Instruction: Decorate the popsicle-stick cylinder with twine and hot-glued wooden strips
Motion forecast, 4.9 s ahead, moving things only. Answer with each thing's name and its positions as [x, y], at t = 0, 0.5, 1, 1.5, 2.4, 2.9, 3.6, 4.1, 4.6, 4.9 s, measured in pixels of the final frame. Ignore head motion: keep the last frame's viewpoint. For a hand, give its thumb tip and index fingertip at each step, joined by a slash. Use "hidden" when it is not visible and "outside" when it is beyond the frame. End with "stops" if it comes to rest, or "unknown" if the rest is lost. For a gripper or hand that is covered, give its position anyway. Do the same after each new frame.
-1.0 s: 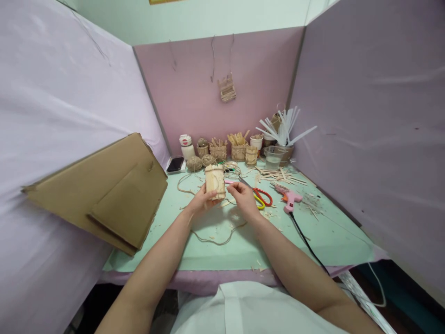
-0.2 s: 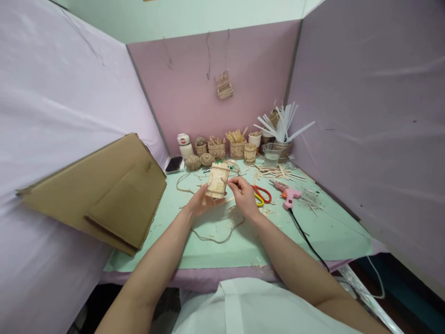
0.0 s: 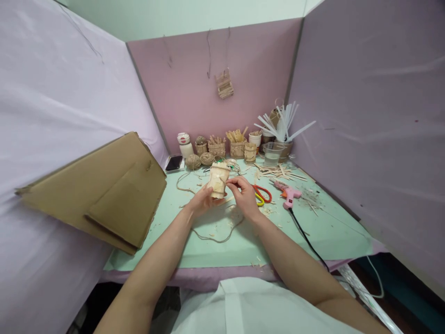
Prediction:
popsicle-stick cylinder: [218, 181] [219, 182] [219, 182] [218, 183] [220, 189] [222, 192] [213, 184] [203, 179] [205, 179] [208, 180]
pink hot glue gun: [289, 193] [289, 193] [289, 193] [289, 193] [289, 193] [289, 193] [288, 193] [287, 193] [274, 169] [262, 185]
left hand: [213, 187]/[221, 181] [220, 189]/[220, 181] [225, 197]/[217, 179] [222, 195]/[217, 180] [227, 197]/[225, 183] [228, 199]/[227, 184] [218, 188]/[218, 185] [208, 181]/[209, 177] [212, 183]/[211, 178] [214, 185]/[212, 179]
right hand: [229, 183]/[226, 185] [231, 182]/[229, 180] [232, 186]/[228, 182] [232, 186]/[228, 181] [226, 186]/[226, 179] [228, 183]/[229, 178] [266, 175]/[267, 176] [282, 195]/[289, 208] [273, 181]/[278, 178] [248, 193]/[249, 192]

